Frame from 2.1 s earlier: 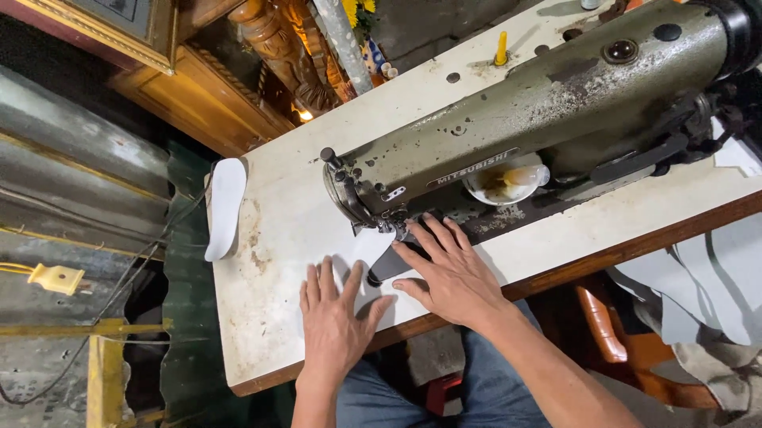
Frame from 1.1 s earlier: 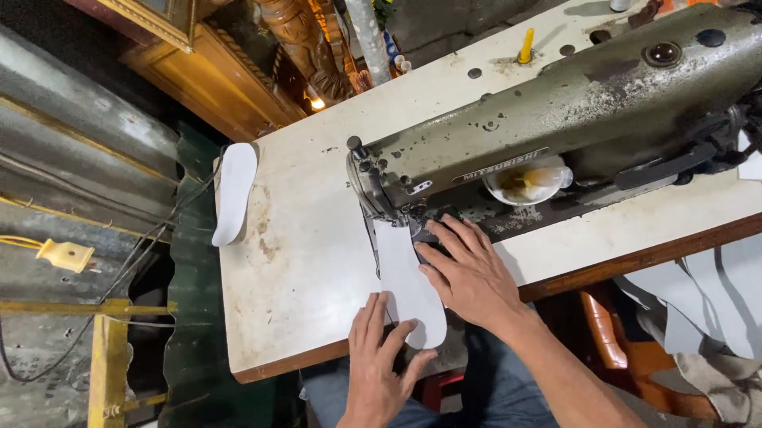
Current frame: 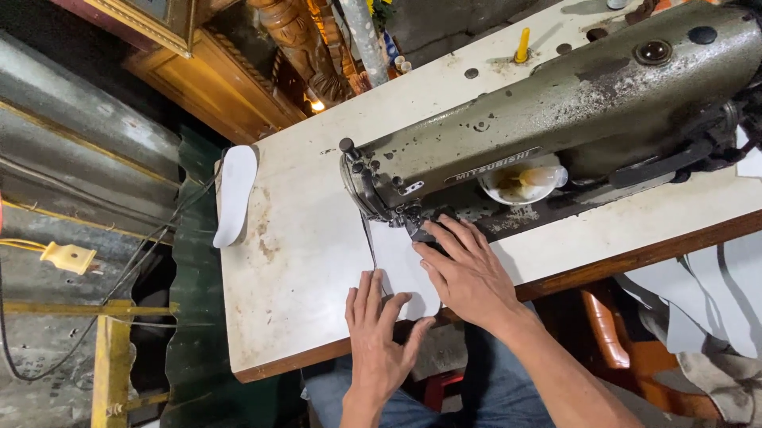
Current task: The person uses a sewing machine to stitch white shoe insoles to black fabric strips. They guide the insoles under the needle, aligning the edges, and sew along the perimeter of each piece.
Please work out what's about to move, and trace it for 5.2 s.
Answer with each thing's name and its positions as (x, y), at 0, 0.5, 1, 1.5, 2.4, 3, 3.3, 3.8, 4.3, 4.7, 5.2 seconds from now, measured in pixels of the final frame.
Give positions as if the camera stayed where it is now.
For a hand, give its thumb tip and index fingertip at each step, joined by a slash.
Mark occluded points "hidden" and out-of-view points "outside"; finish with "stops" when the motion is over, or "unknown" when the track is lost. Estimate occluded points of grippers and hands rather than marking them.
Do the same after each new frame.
white shoe insole with black backing: (401, 254) (399, 242) (395, 233) (394, 225) (388, 205) (382, 190) (381, 189) (366, 193) (349, 238) (375, 269) (402, 279)
left hand: (431, 318)/(411, 297) (426, 306)/(409, 287) (421, 295)/(403, 274) (414, 285)/(396, 263) (411, 266)/(370, 223) (411, 252)/(375, 221) (407, 253)/(381, 218) (407, 256)/(380, 225) (397, 265)/(386, 239) (397, 286)/(392, 257) (422, 354)/(411, 315)

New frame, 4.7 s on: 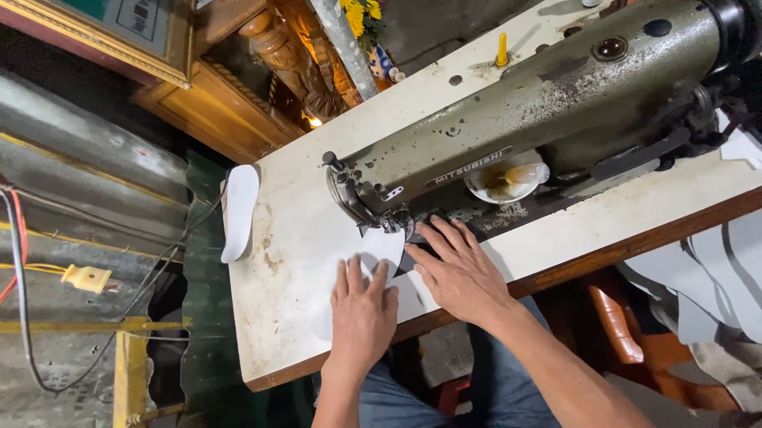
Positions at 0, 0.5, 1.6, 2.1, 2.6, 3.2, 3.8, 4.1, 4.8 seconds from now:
white shoe insole with black backing: (368, 275) (394, 283) (388, 263) (384, 260) (384, 251) (383, 242) (378, 228) (377, 221) (378, 206)
left hand: (390, 290)/(384, 262) (417, 354)/(405, 318) (423, 329)/(400, 304) (421, 320)/(400, 294) (419, 311)/(399, 284) (417, 296)/(394, 269) (412, 286)/(359, 235) (412, 281)/(362, 225) (408, 267)/(374, 219)

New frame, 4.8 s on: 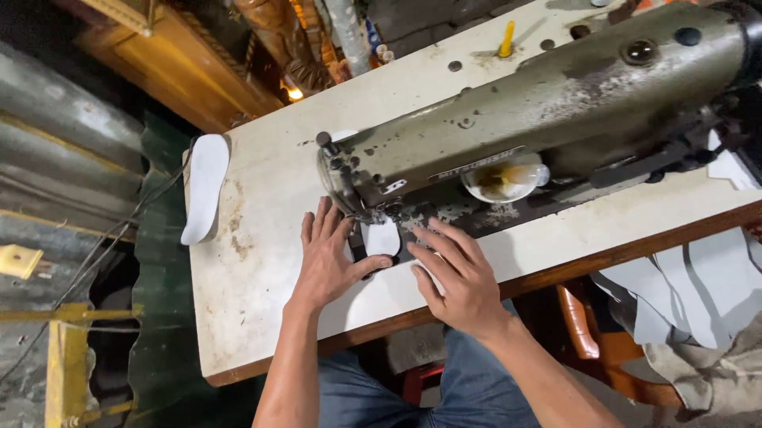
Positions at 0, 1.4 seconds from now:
white shoe insole with black backing: (364, 194) (354, 168)
left hand: (393, 262)/(359, 207) (378, 233)/(354, 207)
right hand: (411, 268)/(405, 248) (644, 288)/(667, 275)

